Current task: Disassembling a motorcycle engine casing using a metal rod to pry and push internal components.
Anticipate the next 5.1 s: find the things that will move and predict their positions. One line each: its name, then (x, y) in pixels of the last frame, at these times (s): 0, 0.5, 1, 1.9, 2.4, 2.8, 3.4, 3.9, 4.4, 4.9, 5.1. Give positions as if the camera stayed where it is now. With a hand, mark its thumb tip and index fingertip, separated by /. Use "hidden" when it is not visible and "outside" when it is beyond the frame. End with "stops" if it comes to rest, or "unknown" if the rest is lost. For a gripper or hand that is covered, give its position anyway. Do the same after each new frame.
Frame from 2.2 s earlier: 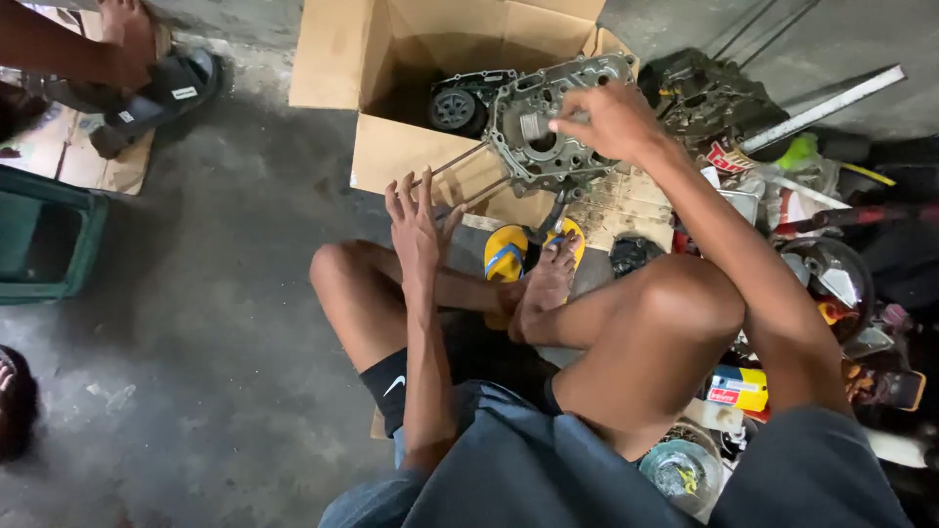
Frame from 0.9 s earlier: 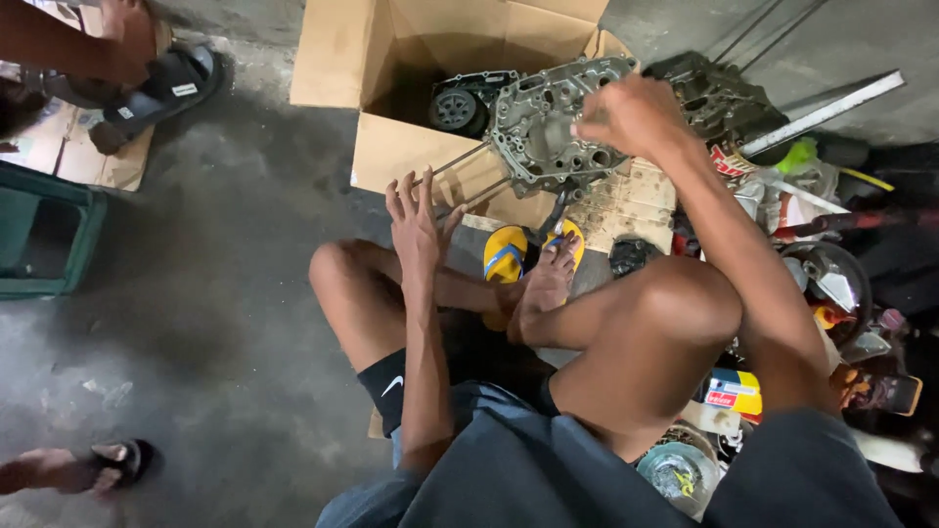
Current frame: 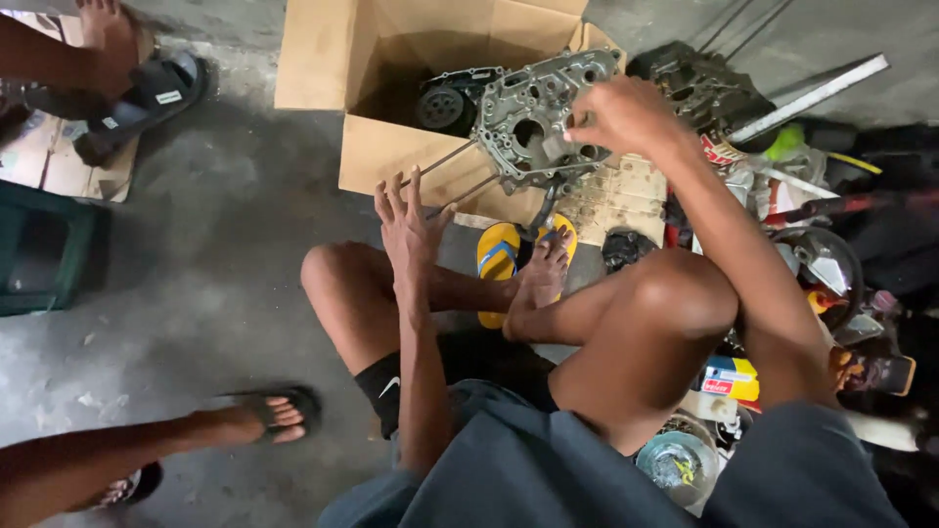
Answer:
small paintbrush: (568, 139) (559, 146) (586, 133) (602, 88) (611, 62) (582, 125) (532, 142) (529, 99) (621, 76) (574, 96) (554, 105)
right hand: (573, 135)/(583, 127) (562, 144)/(572, 138) (586, 141)/(591, 127) (571, 147)/(584, 140) (621, 54)/(645, 52) (603, 127)/(602, 131) (531, 135)/(542, 126) (534, 92)/(548, 92) (628, 82)/(652, 82) (543, 117)/(543, 130) (555, 118)/(547, 112)

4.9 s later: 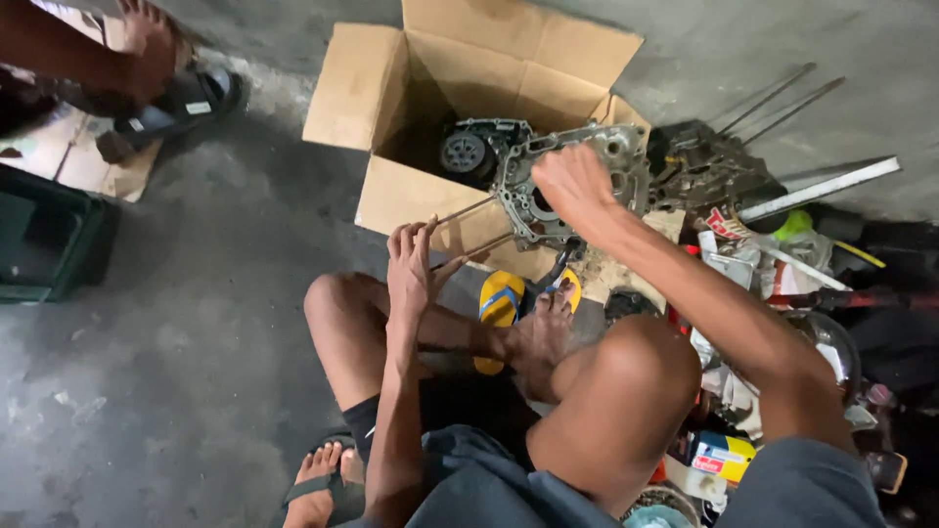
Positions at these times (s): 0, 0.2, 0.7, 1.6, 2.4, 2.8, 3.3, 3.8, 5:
silver engine crankcase half with long studs: (569, 185) (569, 184) (565, 190) (566, 190) (566, 190) (568, 193) (568, 190) (582, 192) (589, 193)
small paintbrush: (596, 159) (576, 165) (526, 180) (640, 196) (671, 76) (649, 154) (660, 265) (640, 279) (722, 241)
left hand: (470, 263)/(435, 219) (466, 262)/(432, 221) (463, 263)/(432, 220) (461, 262)/(431, 219) (459, 262)/(431, 218) (462, 263)/(435, 219) (465, 270)/(436, 214) (474, 271)/(452, 231) (472, 271)/(445, 239)
right hand: (564, 175)/(563, 188) (576, 180)/(569, 173) (536, 180)/(551, 171) (645, 209)/(656, 212) (684, 77)/(704, 64) (679, 166)/(678, 169) (677, 279)/(692, 280) (648, 292)/(644, 302) (675, 248)/(675, 269)

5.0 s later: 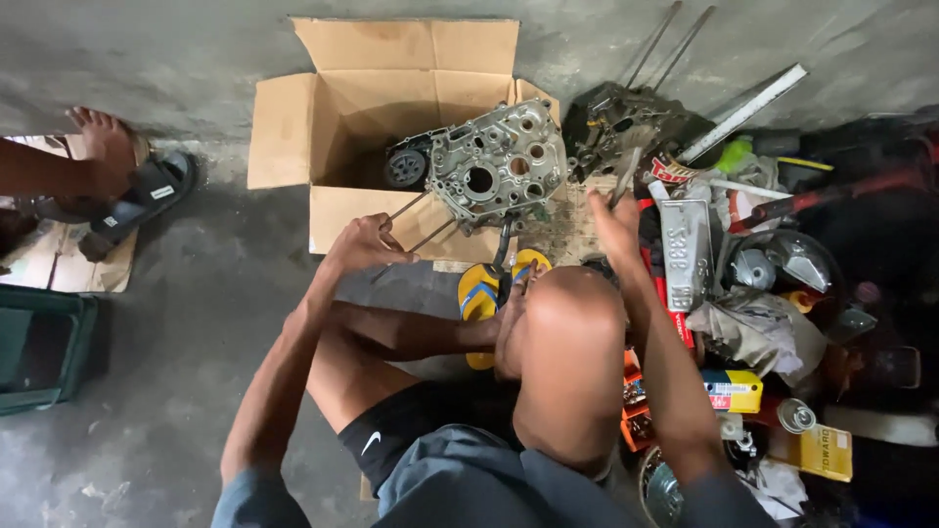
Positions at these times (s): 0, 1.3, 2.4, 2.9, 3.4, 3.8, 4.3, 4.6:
silver engine crankcase half with long studs: (499, 166) (501, 176) (518, 190) (509, 159) (482, 103) (424, 108) (479, 87) (526, 94)
small paintbrush: (627, 176) (590, 172) (610, 195) (592, 181) (626, 99) (620, 82) (645, 65) (643, 104)
left hand: (413, 263)/(381, 240) (425, 240)/(418, 270) (457, 301)/(437, 329) (384, 268)/(373, 339) (250, 229)/(239, 382) (106, 210)/(185, 372) (241, 183)/(275, 300) (347, 194)/(345, 270)
right hand: (588, 194)/(597, 214) (574, 169)/(587, 182) (600, 170)/(594, 192) (594, 155)/(586, 169) (617, 82)/(593, 89) (600, 35)/(574, 53) (636, 53)/(613, 51) (622, 99)/(619, 108)

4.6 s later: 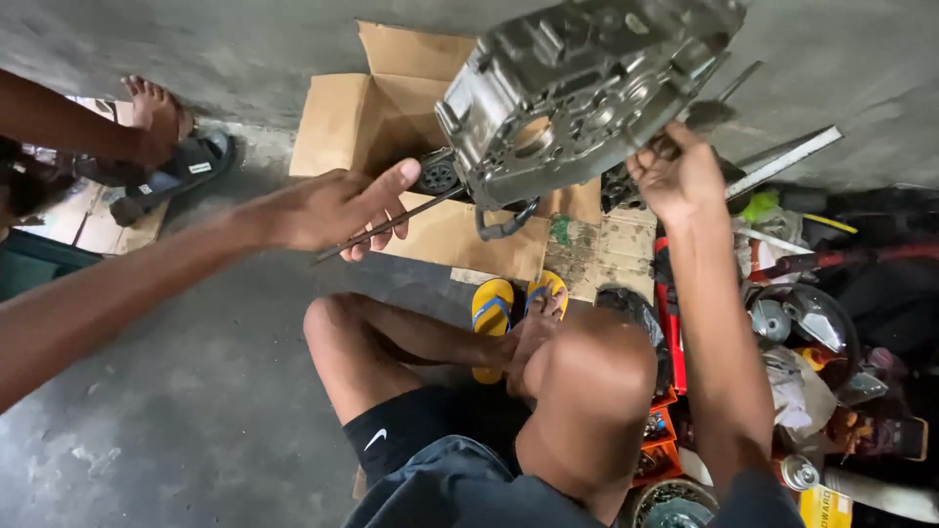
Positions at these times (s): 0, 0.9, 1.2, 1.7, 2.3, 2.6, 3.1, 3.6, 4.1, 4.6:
silver engine crankcase half with long studs: (584, 100) (559, 116) (570, 127) (571, 160) (572, 184) (566, 180) (555, 169) (551, 174) (544, 175) (535, 188)
small paintbrush: (690, 126) (603, 139) hidden hidden hidden hidden hidden hidden (655, 196) (685, 135)
left hand: (411, 168)/(393, 244) (433, 164)/(410, 206) (449, 175)/(418, 209) (459, 202)/(431, 202) (472, 240)/(438, 208) (473, 238)/(438, 208) (469, 238)/(432, 210) (465, 241)/(429, 216) (463, 241)/(424, 215) (456, 244)/(419, 208)
right hand: (670, 120)/(666, 128) (605, 126)/(606, 137) (615, 135)/(616, 150) (624, 146)/(622, 161) (651, 227)/(645, 240) (662, 240)/(654, 251) (668, 242)/(657, 253) (634, 160)/(621, 172) (672, 181)/(658, 199) (667, 158)/(663, 179)

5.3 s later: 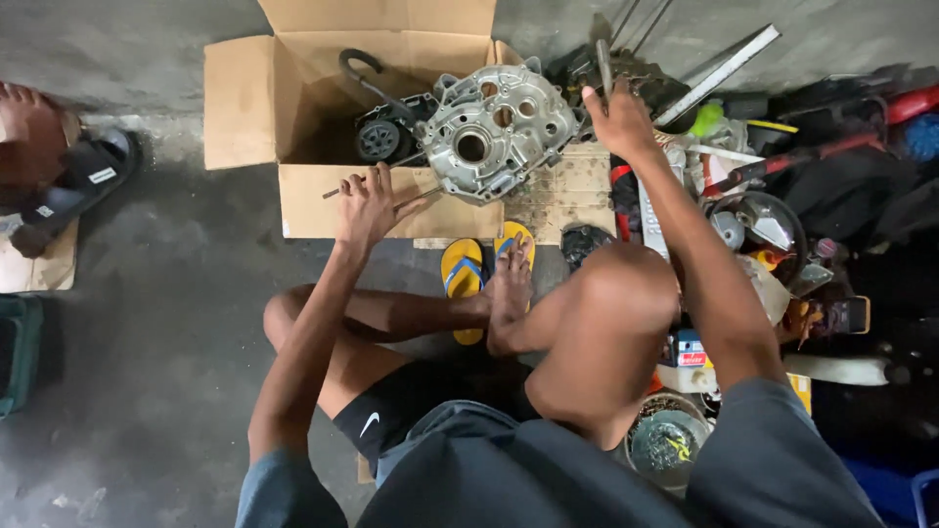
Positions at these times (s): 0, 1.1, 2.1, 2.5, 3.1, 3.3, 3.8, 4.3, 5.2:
small paintbrush: (603, 62) (609, 104) (508, 110) (484, 130) (511, 95) (515, 97) (478, 123) (477, 122) (470, 124)
left hand: (428, 199)/(375, 166) (412, 187)/(374, 147) (392, 181)/(369, 147) (394, 182)/(370, 145) (400, 206)/(377, 146) (399, 204)/(375, 144) (416, 187)/(379, 156) (416, 193)/(384, 161) (417, 184)/(382, 154)
right hand: (588, 89)/(611, 94) (584, 109)/(601, 117) (534, 116)/(521, 92) (483, 146)/(485, 127) (503, 89)/(502, 81) (513, 93)/(510, 90) (475, 111)/(474, 110) (475, 110)/(478, 117) (465, 116)/(465, 114)

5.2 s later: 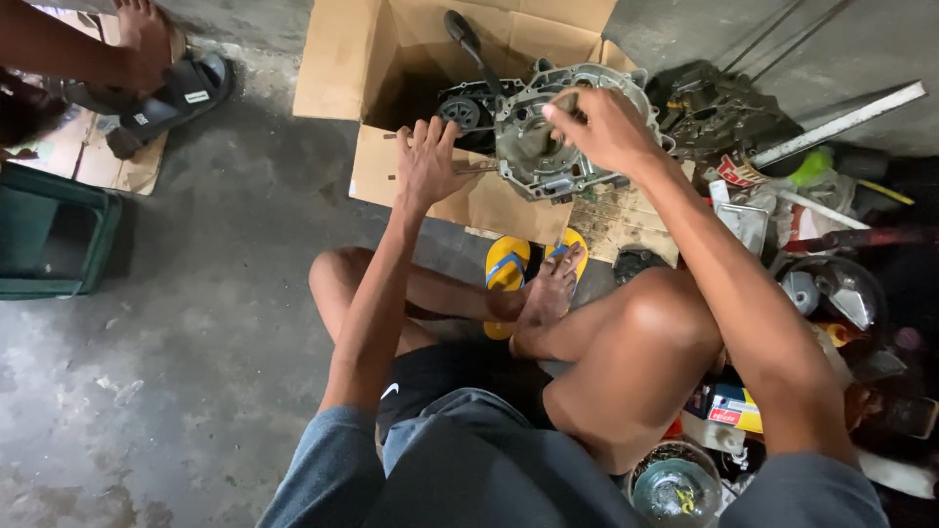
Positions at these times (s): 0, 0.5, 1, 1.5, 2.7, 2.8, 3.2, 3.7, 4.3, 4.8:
small paintbrush: (552, 120) (546, 100) (546, 89) (566, 66) (599, 50) (593, 60) (583, 65) (581, 55) (575, 47) (568, 50)
right hand: (549, 111)/(550, 108) (542, 96)/(542, 85) (539, 86)/(538, 78) (570, 58)/(577, 45) (604, 35)/(606, 44) (604, 41)/(606, 55) (603, 43)/(604, 53) (588, 38)/(587, 52) (580, 8)/(591, 29) (568, 25)/(577, 30)

